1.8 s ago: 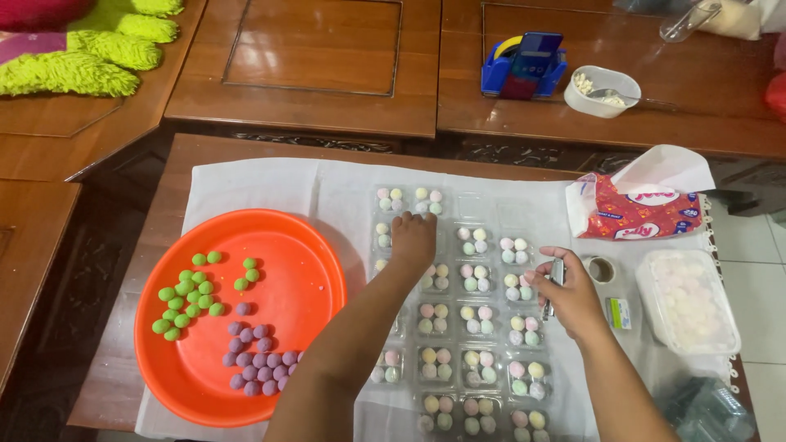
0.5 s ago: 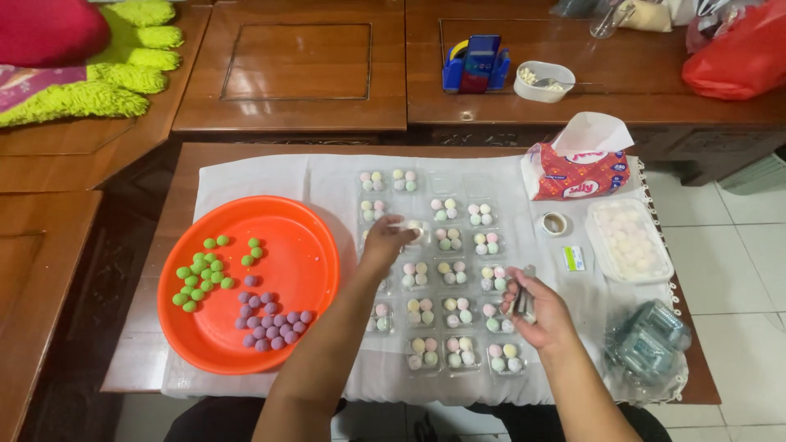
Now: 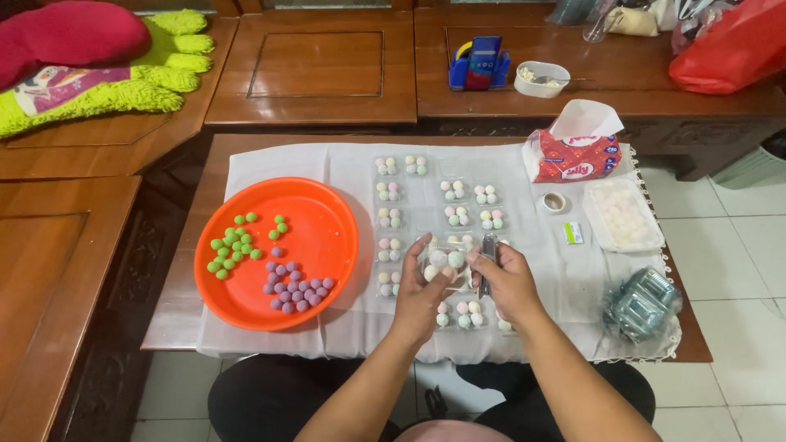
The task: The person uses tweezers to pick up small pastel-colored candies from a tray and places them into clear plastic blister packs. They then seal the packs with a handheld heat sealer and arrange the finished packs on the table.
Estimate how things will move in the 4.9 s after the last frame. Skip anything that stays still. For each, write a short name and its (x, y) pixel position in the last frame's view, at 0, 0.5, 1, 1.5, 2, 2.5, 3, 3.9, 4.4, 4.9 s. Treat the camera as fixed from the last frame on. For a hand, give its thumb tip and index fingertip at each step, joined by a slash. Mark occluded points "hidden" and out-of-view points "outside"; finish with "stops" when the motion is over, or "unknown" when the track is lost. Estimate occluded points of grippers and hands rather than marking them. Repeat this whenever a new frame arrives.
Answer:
metal stapler: (488, 262) (535, 241) (518, 245) (521, 236) (515, 255) (545, 236) (527, 244) (558, 269) stops
clear pack of pastel candies: (445, 262) (465, 283) (478, 283) (471, 275) (483, 286) (477, 273) (486, 274) (413, 217) (416, 188) (416, 193)
left hand: (449, 273)/(427, 238) (476, 288)/(448, 248) (487, 291)/(481, 257) (489, 297)/(463, 261) (495, 305)/(483, 276) (481, 285)/(472, 259) (501, 282)/(491, 248) (423, 224)/(413, 213) (406, 188)/(412, 175) (410, 199)/(417, 192)
right hand: (469, 254)/(474, 255) (545, 222)/(575, 204) (538, 226)/(536, 221) (554, 213)/(548, 209) (535, 239)/(524, 230) (584, 217)/(583, 214) (563, 223)/(560, 222) (580, 246)/(580, 245) (572, 251)/(574, 249) (572, 246)/(575, 243)

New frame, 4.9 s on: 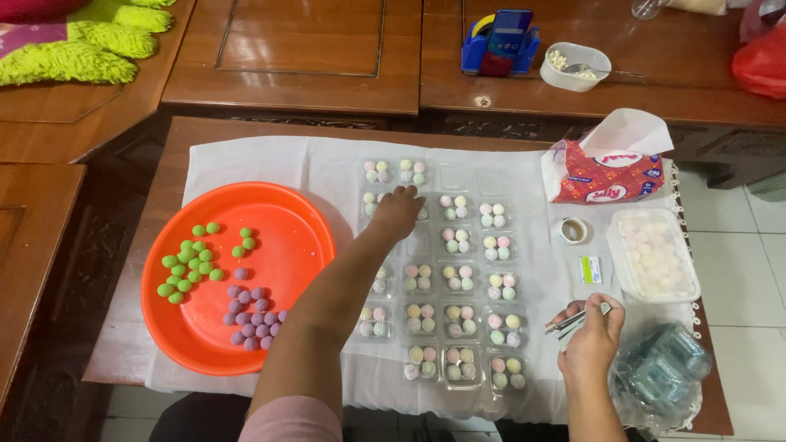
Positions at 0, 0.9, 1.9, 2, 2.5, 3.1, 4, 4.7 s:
metal stapler: (575, 319) (582, 322) (565, 348) (565, 351) (536, 358) (499, 351) (529, 357) (535, 338)
clear pack of pastel candies: (418, 277) (418, 277) (419, 274) (419, 274) (418, 271) (444, 365) (463, 392) (467, 381)
left hand: (407, 212)/(416, 203) (409, 234)/(410, 231) (418, 282)/(416, 255) (419, 284)/(416, 255) (422, 279)/(412, 254) (451, 372)/(429, 315) (480, 395)/(452, 339) (488, 405)/(469, 351)
right hand: (593, 299)/(597, 295) (599, 302)/(604, 296) (581, 315)/(571, 327) (581, 319)/(570, 331) (541, 324)/(531, 327) (480, 336)/(486, 336) (561, 337)/(570, 326) (592, 320)/(582, 310)

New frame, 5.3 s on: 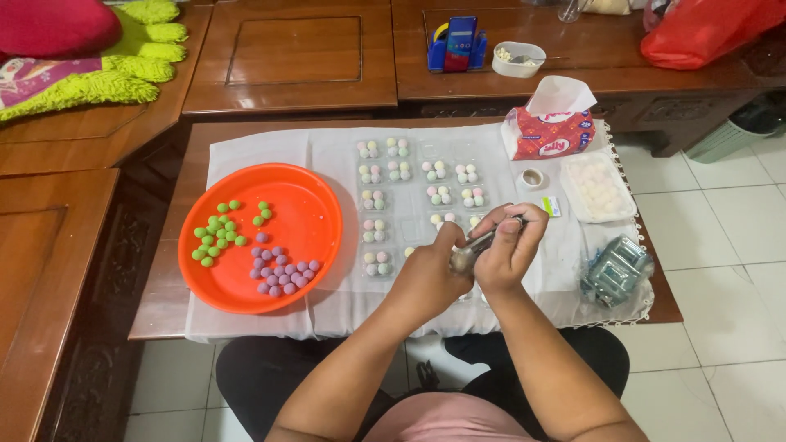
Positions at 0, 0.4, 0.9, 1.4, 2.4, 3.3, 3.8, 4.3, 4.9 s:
metal stapler: (484, 242) (494, 227) (503, 217) (508, 221) (536, 242) (537, 243) (530, 251) (527, 266) (470, 257)
clear pack of pastel candies: (461, 260) (461, 257) (466, 243) (477, 250) (404, 196) stops
clear pack of pastel candies: (410, 253) (410, 253) (410, 253) (410, 253) (410, 253) (410, 253) (410, 253) (413, 259) (427, 259)
left hand: (470, 281)/(462, 250) (463, 285)/(456, 238) (474, 255)/(456, 220) (494, 258)/(490, 228) (401, 200)/(406, 192) (398, 228)/(401, 226) (412, 252)/(412, 246) (411, 268)/(407, 241) (431, 265)/(418, 249)
right hand: (517, 222)/(508, 211) (537, 196)/(522, 195) (537, 195)/(538, 195) (554, 185)/(546, 184) (552, 221)/(556, 220) (552, 219)/(557, 217) (539, 228)/(539, 233) (534, 239)/(528, 247) (453, 250)/(456, 250)

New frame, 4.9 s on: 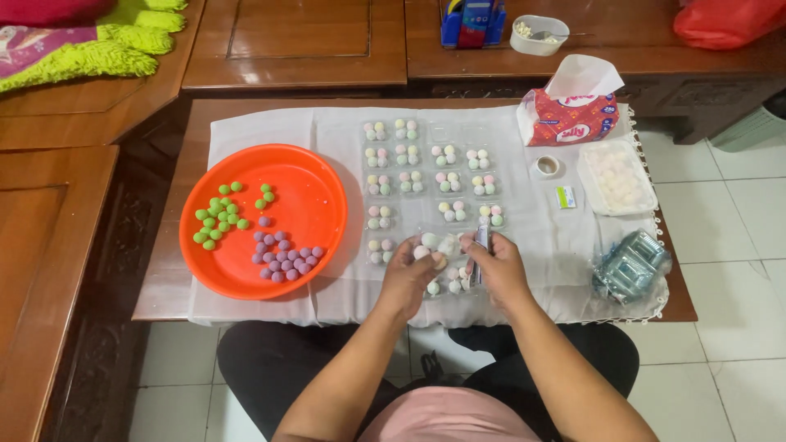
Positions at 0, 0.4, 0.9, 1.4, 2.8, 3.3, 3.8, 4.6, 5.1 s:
metal stapler: (480, 248) (496, 239) (505, 214) (503, 211) (493, 233) (535, 209) (518, 217) (559, 248) (561, 253)
clear pack of pastel candies: (436, 249) (437, 252) (447, 256) (449, 256) (465, 260) (450, 240) (476, 248) (410, 210) (414, 215)
left hand: (439, 256)/(427, 238) (446, 258)/(418, 217) (462, 258)/(432, 220) (469, 261)/(442, 223) (472, 280)/(469, 250) (457, 254)/(449, 236) (492, 257)/(483, 220) (416, 218)/(416, 208) (413, 228)/(421, 206)
right hand: (463, 240)/(466, 241) (496, 215)/(497, 217) (526, 190)/(538, 177) (534, 189)/(537, 180) (523, 213)/(515, 204) (572, 186)/(578, 185) (559, 191)/(558, 189) (587, 228)/(586, 224) (587, 232)/(588, 229)

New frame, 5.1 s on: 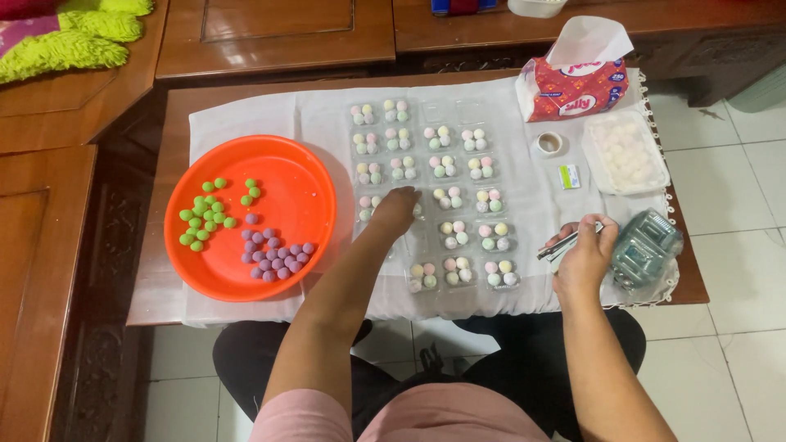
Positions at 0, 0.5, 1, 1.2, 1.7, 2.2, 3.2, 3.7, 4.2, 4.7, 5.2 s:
metal stapler: (566, 242) (563, 246) (563, 239) (537, 248) (483, 271) (478, 252) (484, 226) (480, 234) (498, 221) (489, 239) (535, 205)
clear pack of pastel candies: (422, 276) (422, 276) (422, 276) (424, 269) (408, 247) (431, 251) (450, 264) (453, 264) (455, 261) (462, 269) (444, 237)
left hand: (410, 218)/(417, 193) (406, 237)/(409, 235) (428, 267)/(424, 261) (421, 278)/(418, 254) (412, 254)/(405, 235) (439, 256)/(412, 219) (474, 270)/(441, 226) (476, 271)/(454, 235) (483, 280)/(450, 237) (472, 287)/(463, 254) (450, 245)/(439, 223)
right hand: (594, 219)/(596, 216) (590, 220)/(593, 217) (589, 213)/(594, 213) (550, 218)/(547, 224) (466, 249)/(472, 260) (464, 234)/(469, 237) (514, 195)/(513, 185) (512, 193)/(509, 188) (536, 182)/(529, 179) (519, 212)/(510, 205) (579, 177)/(580, 176)

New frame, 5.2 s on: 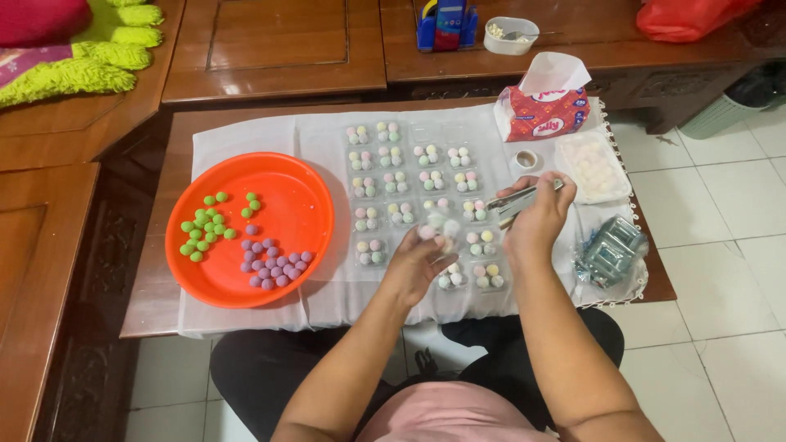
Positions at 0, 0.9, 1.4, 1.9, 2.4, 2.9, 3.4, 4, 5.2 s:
metal stapler: (518, 201) (500, 219) (514, 239) (516, 242) (485, 260) (495, 248) (494, 247) (489, 235) (499, 191)
clear pack of pastel candies: (438, 231) (472, 245) (405, 259) (411, 250) (413, 238) (413, 238) (413, 238) (413, 238) hidden
clear pack of pastel candies: (425, 155) (425, 155) (425, 155) (425, 155) (437, 130) (428, 99) (434, 143) (444, 155) (438, 239)
left hand: (443, 240)/(432, 222) (485, 252)/(482, 223) (406, 260)/(413, 241) (412, 268)/(419, 243) (433, 157)/(430, 143) (436, 104)/(419, 110) (427, 163)/(425, 145) (438, 180)/(435, 170) (451, 244)/(423, 209)
right hand: (554, 174)/(556, 174) (546, 178)/(539, 178) (532, 215)/(534, 214) (531, 217)/(535, 216) (484, 235)/(474, 236) (493, 223)/(482, 226) (494, 224)/(484, 224) (485, 214)/(475, 211) (511, 169)/(530, 154)

